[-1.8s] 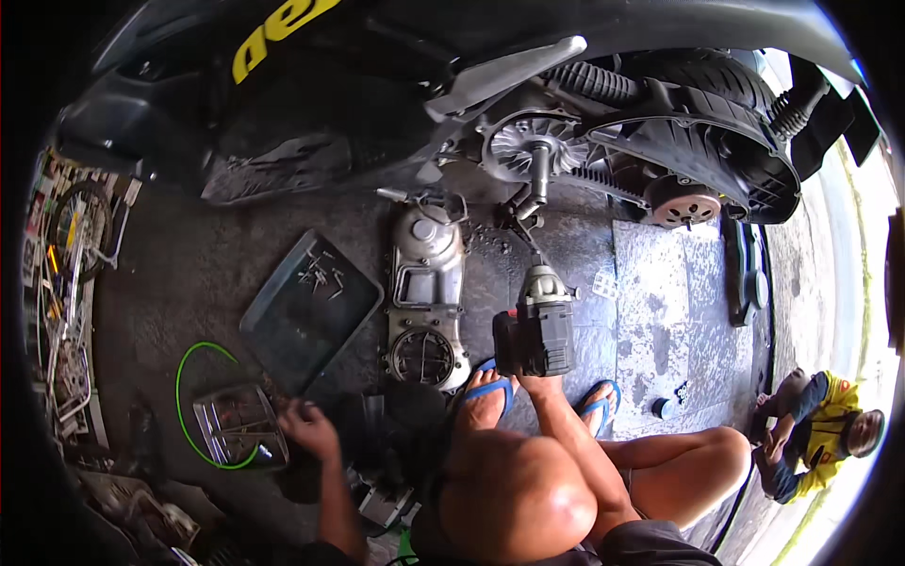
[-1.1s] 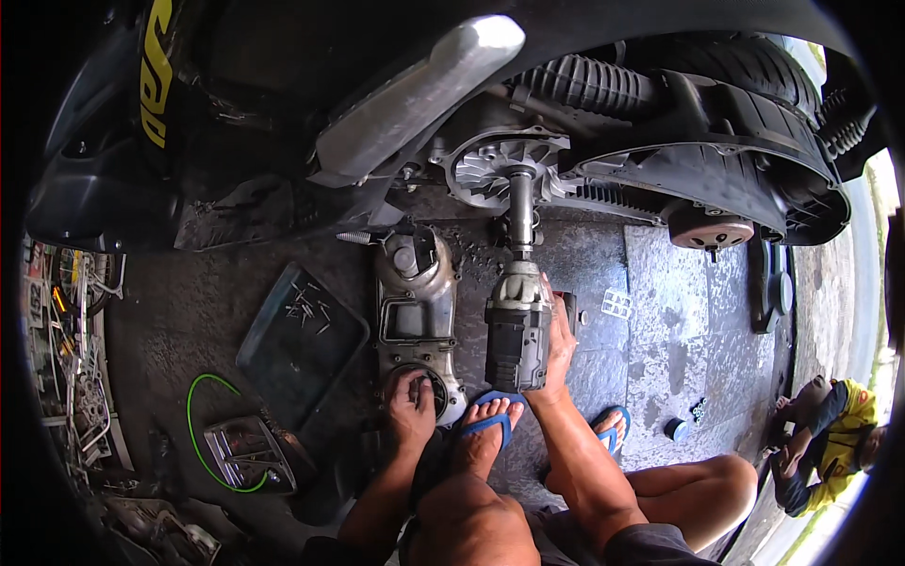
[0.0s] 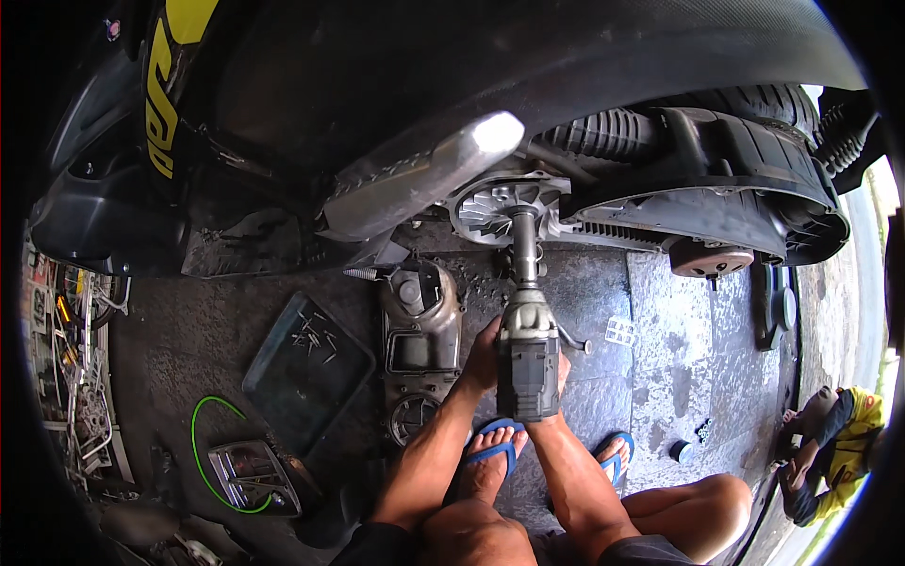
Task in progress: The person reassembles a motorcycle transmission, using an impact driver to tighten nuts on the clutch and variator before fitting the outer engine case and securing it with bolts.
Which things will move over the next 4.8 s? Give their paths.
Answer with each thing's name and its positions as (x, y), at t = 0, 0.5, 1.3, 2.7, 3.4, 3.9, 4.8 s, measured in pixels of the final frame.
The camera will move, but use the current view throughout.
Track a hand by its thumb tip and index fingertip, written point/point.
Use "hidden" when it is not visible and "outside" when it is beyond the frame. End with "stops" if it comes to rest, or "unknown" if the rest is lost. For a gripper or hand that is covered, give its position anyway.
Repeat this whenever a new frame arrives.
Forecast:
cordless impact driver: (529, 357) (525, 353) (536, 354) (303, 450) hidden hidden hidden
left hand: (513, 335)/(518, 317) (516, 327)/(531, 316) (526, 336)/(531, 322) (306, 498)/(259, 473) (206, 388)/(191, 390) unknown
right hand: (509, 349)/(524, 323) (509, 348)/(536, 308) (515, 346)/(526, 323) (546, 423)/(512, 366) (777, 412)/(773, 408) (711, 437)/(722, 400) (670, 461)/(675, 418)

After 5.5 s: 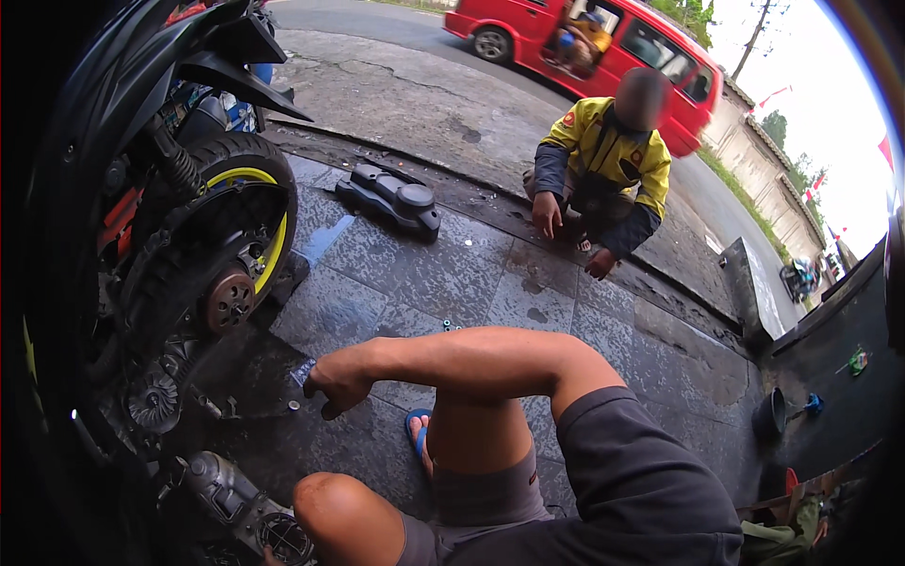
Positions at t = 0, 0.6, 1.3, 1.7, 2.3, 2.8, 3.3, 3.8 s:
silver transmission cover: (243, 509) (251, 530) (274, 447) (305, 403) (256, 403) (212, 403) (207, 394) (218, 384)
left hand: (271, 542)/(271, 557) outside (253, 526)/(230, 516) (245, 477)/(240, 479) (166, 440)/(170, 411) (158, 445)/(157, 411) (189, 443)/(176, 410) (194, 435)/(182, 403)
right hand: (331, 417)/(313, 393) (357, 410)/(343, 390) (363, 340)/(357, 359) (436, 313)/(382, 317) (403, 352)/(355, 351) (343, 406)/(330, 401) (320, 429)/(309, 421) (325, 425)/(311, 419)

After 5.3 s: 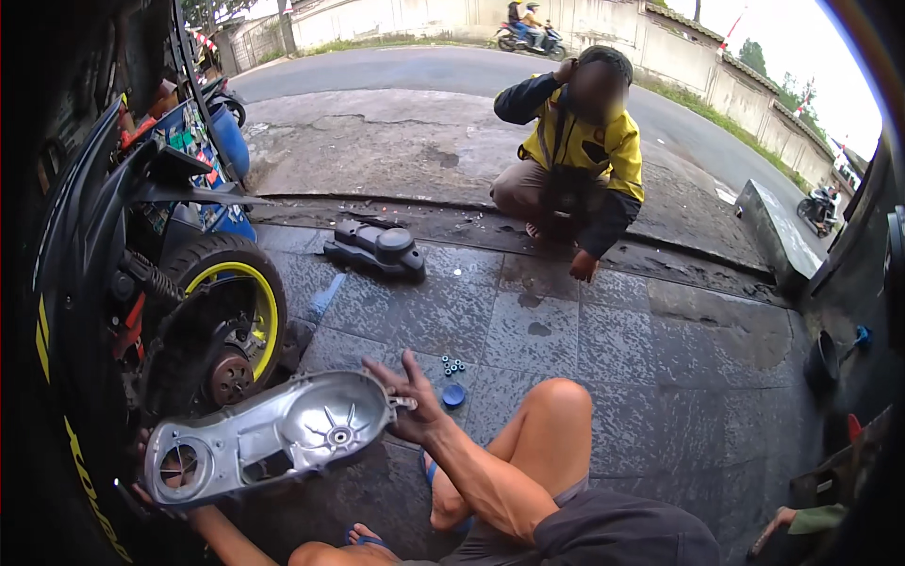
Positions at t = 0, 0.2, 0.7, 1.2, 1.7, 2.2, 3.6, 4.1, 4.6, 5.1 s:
silver transmission cover: (269, 439) (281, 432) (307, 387) (321, 381) (323, 390) (319, 402) (273, 431) (244, 436) (256, 458) (256, 459)
left hand: (180, 443)/(151, 428) (173, 465)/(178, 441) (175, 462)/(191, 449) (206, 457)/(215, 449) (225, 470)/(234, 458) (227, 481)/(239, 472) (218, 494)/(226, 496) (206, 515)/(210, 511) (237, 545)/(215, 532) (234, 545)/(213, 532)
right hand: (403, 357)/(359, 369) (417, 352)/(380, 299) (420, 317)/(412, 312) (448, 327)/(435, 321) (440, 332)/(427, 328) (426, 342)/(413, 339) (364, 345)/(350, 346) (315, 342)/(301, 347) (319, 350)/(300, 356) (315, 352)/(298, 354)

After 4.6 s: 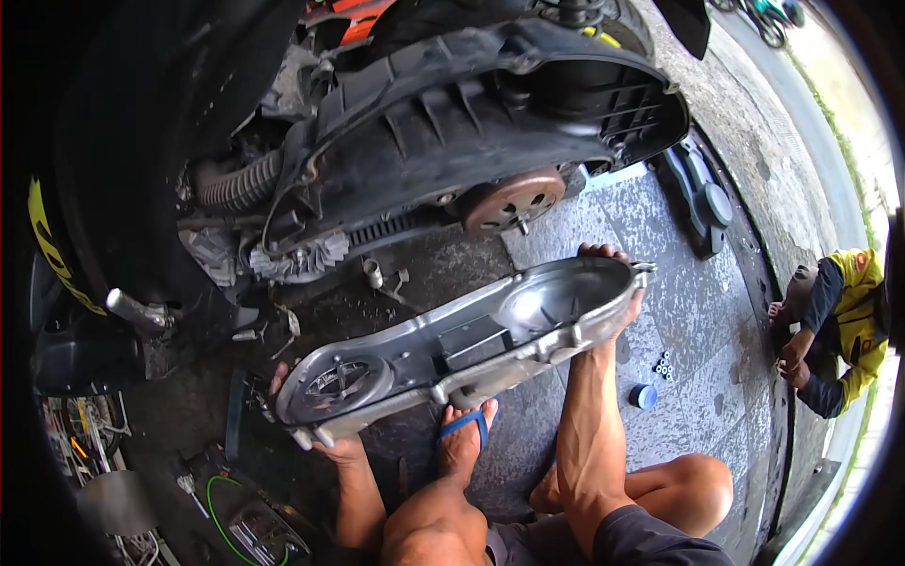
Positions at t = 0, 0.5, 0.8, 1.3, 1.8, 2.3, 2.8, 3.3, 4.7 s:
silver transmission cover: (460, 347) (466, 357) (471, 347) (468, 344) (449, 354) (432, 314) (428, 319) (420, 283) (408, 264)
left hand: (311, 437)/(278, 375) (309, 439)/(275, 378) (302, 439)/(272, 379) (299, 440)/(269, 381) (320, 419)/(279, 372) (286, 377)/(257, 344) (274, 390)/(253, 355) (284, 360)/(270, 349) (278, 342)/(275, 331)
right hand: (644, 274)/(624, 260) (646, 279)/(635, 265) (641, 274)/(626, 260) (633, 275)/(622, 263) (615, 283)/(613, 254) (637, 235)/(620, 210) (626, 235)/(600, 206) (638, 183)/(597, 173) (627, 155)/(602, 149)

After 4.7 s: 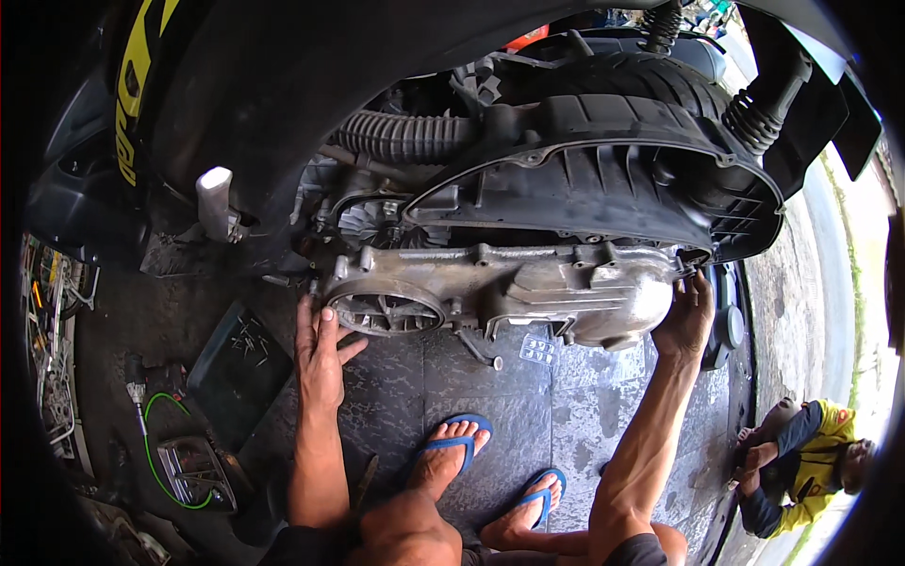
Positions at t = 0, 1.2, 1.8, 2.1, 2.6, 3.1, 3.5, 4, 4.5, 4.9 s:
silver transmission cover: (498, 290) (508, 279) (494, 277) (491, 258) (493, 255) (501, 265) (517, 263) (490, 259) stops
left hand: (323, 308)/(313, 291) (323, 289)/(313, 273) (321, 273)/(309, 258) (338, 259)/(319, 241) (343, 254)/(328, 222) (328, 259)/(319, 234) (311, 256)/(304, 235) (334, 257)/(319, 228) stops
right hand: (702, 272)/(684, 257) (702, 273)/(681, 252) (694, 280)/(700, 252) (692, 274)/(690, 254) (696, 272)/(692, 254) (688, 271)/(676, 249) (684, 269)/(678, 251) (692, 269)/(683, 247) (692, 277)/(696, 257) (686, 277)/(695, 255)

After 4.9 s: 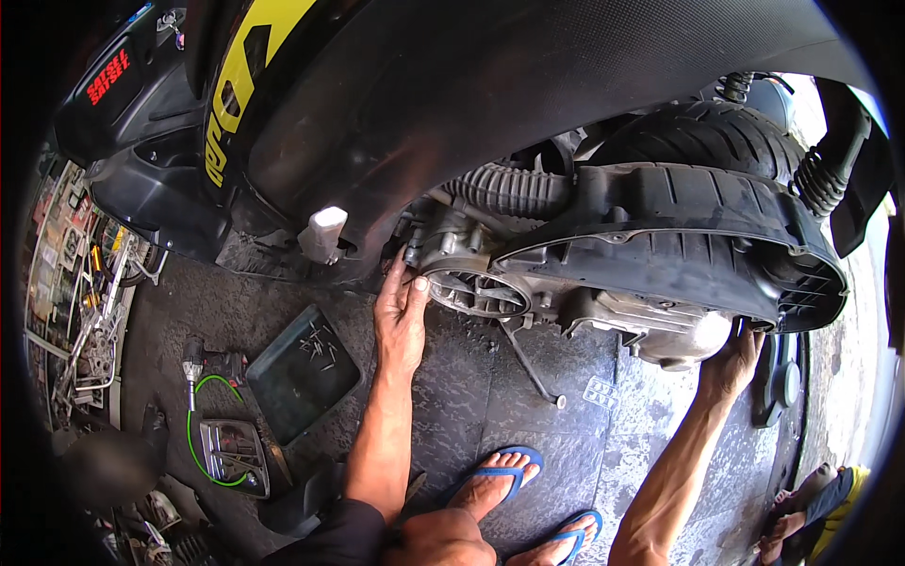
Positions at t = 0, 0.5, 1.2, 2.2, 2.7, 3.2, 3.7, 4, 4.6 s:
silver transmission cover: (568, 300) (568, 301) (574, 304) (609, 309) (616, 308) stops
left hand: (423, 275)/(411, 246) (422, 277)/(409, 247) (411, 276)/(400, 248) (389, 263)/(387, 241) (388, 265)/(390, 243) (391, 268)/(393, 243) stops
right hand: (748, 328)/(758, 306) (746, 324)/(755, 307) (737, 322)/(745, 308) (733, 315)/(742, 299) (742, 314)/(752, 296) (740, 316)/(753, 297) stops

